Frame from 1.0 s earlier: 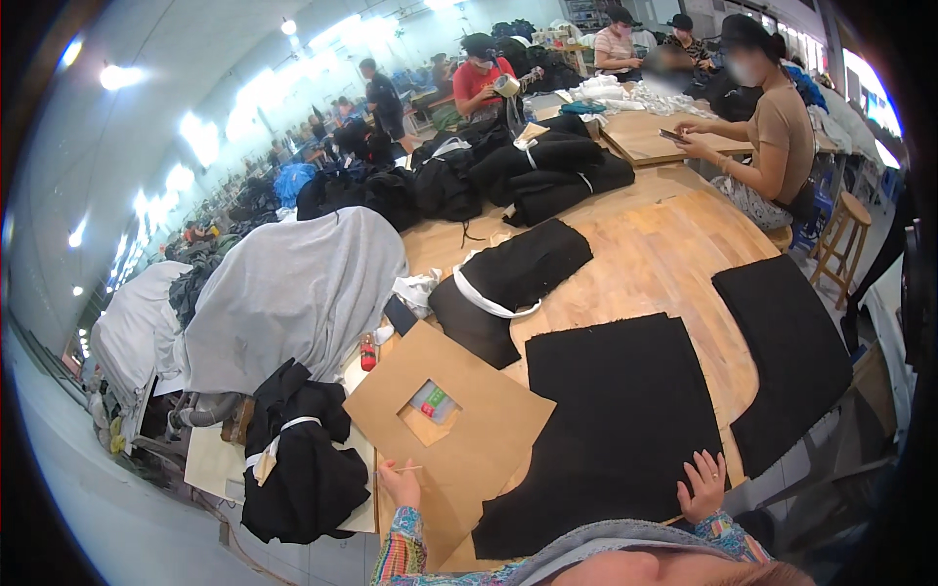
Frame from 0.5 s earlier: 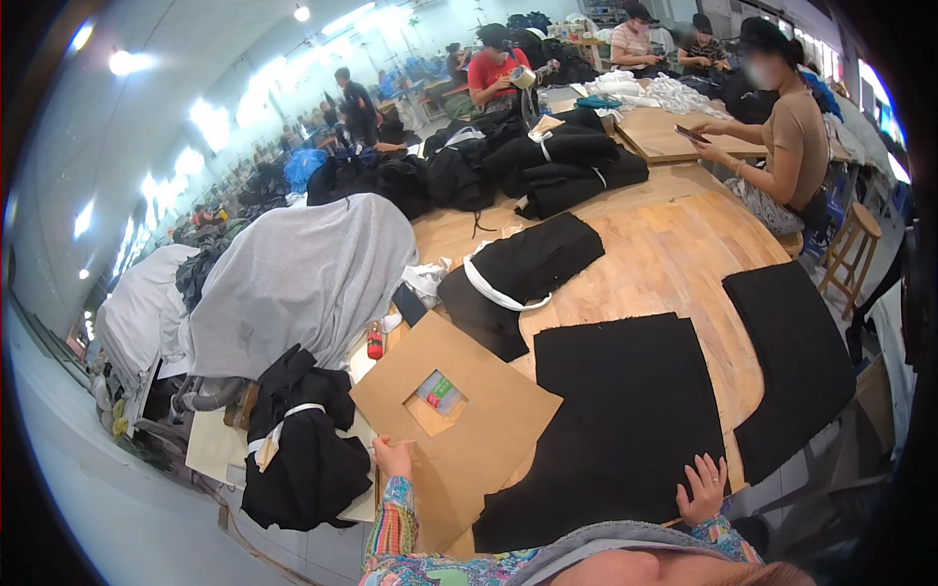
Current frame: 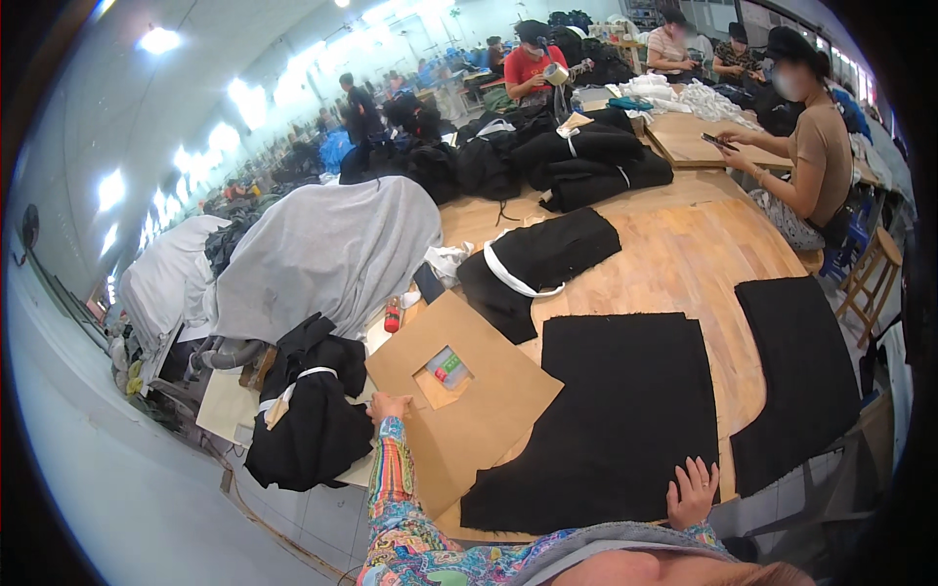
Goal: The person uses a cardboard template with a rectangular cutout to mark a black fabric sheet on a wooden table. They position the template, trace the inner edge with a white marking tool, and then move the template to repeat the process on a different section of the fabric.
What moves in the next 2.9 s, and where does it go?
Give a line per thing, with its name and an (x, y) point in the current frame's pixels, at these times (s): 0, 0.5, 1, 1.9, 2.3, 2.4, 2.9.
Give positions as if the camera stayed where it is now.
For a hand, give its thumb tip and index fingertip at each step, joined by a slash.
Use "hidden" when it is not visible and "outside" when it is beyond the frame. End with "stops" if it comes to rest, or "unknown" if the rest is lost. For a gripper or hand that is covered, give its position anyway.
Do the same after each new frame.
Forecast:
brown cardboard template with cutout: (457, 403) (451, 406) (448, 364) (587, 432) (605, 440) (602, 441) (605, 433)
thin white marking pencil: (396, 401) (368, 390) (353, 360) (498, 391) (546, 350) (600, 334) (648, 329)
left hand: (412, 399)/(389, 398) (374, 386)/(368, 386) (355, 342)/(342, 326) (500, 380)/(496, 370) (559, 358)/(557, 347) (608, 349)/(608, 339) (654, 336)/(652, 328)
right hand: (674, 486)/(682, 471) (673, 486)/(679, 472) (673, 486)/(680, 471) (696, 475)/(696, 456) (681, 492)/(685, 472) stops

